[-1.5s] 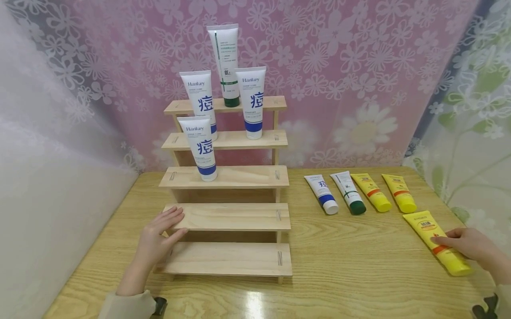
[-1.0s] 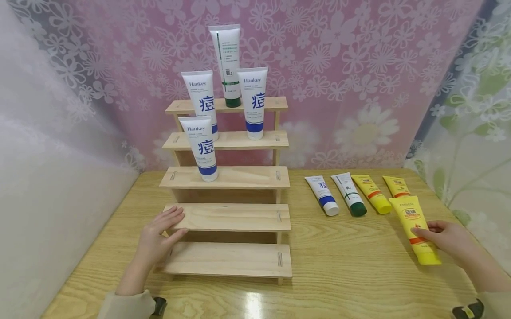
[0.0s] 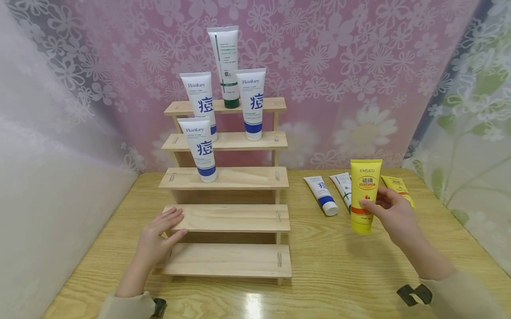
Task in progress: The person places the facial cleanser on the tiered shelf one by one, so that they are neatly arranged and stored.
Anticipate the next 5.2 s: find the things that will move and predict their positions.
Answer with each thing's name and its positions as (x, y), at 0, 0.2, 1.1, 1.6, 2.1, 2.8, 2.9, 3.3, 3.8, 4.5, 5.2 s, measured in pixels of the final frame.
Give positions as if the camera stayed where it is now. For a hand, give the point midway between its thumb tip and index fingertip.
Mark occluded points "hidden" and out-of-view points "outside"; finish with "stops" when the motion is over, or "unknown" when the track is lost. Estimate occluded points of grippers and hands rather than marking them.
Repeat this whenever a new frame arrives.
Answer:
yellow cleanser tube: (364, 195) (351, 188) (295, 151) (272, 147) (255, 148) (248, 149) stops
right hand: (369, 195) (355, 188) (300, 155) (277, 150) (262, 149) (254, 150) (254, 150) (254, 151) (257, 155) (280, 164) (308, 173)

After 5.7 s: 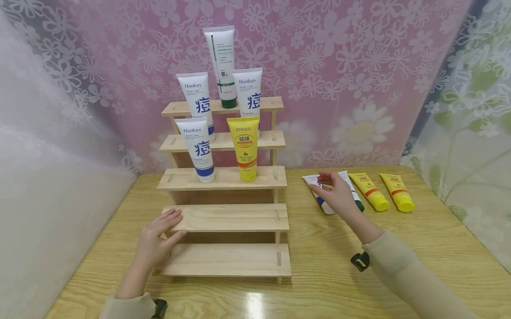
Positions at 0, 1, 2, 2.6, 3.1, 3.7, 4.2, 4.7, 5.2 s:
white and blue cleanser tube: (318, 192) (318, 192) (318, 192) (319, 192) (320, 193) (321, 191) (323, 189) (320, 190) (306, 194)
right hand: (319, 179) (329, 186) (326, 193) (326, 194) (327, 196) (328, 195) (330, 192) (326, 194) (311, 199)

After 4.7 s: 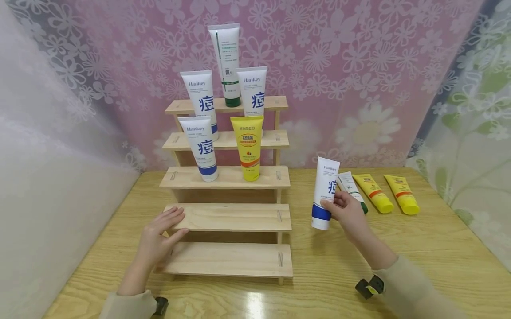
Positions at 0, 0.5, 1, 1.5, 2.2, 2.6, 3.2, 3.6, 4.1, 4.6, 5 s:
white and blue cleanser tube: (325, 192) (311, 196) (289, 197) (258, 196) (219, 196) (207, 193) (199, 193) (196, 194) stops
right hand: (329, 195) (314, 200) (293, 201) (263, 201) (227, 200) (216, 198) (207, 197) stops

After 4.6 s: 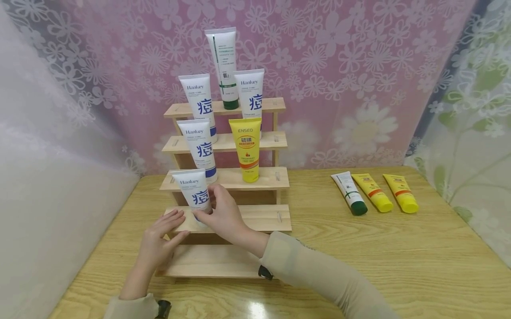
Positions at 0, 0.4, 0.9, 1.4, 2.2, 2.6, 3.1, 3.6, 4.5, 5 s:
right hand: (205, 200) (205, 200) (211, 202) (235, 202) (281, 201) (307, 197) (334, 190) (354, 185) (357, 189) (354, 192)

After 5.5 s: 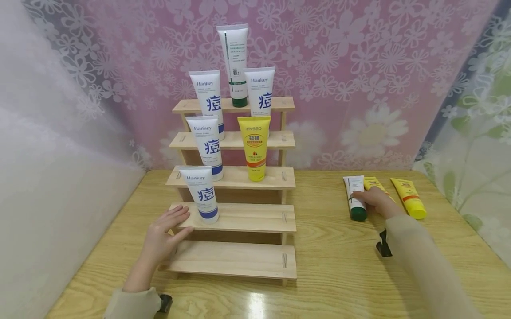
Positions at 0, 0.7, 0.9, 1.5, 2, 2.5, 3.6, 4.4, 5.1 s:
white and green cleanser tube: (355, 198) (351, 187) (349, 189) (334, 194) (310, 194) (282, 193) (257, 192) stops
right hand: (361, 196) (355, 189) (352, 190) (335, 196) (312, 198) (286, 197) (263, 197) (273, 200) (310, 198)

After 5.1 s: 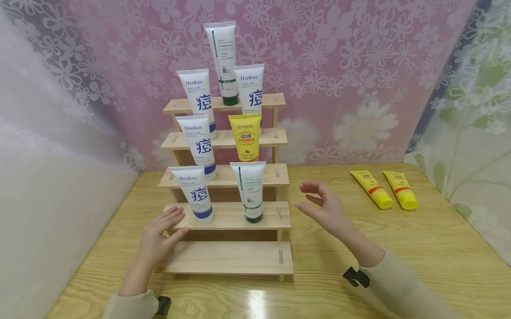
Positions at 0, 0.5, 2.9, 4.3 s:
right hand: (304, 195) (335, 184) (377, 189) unknown

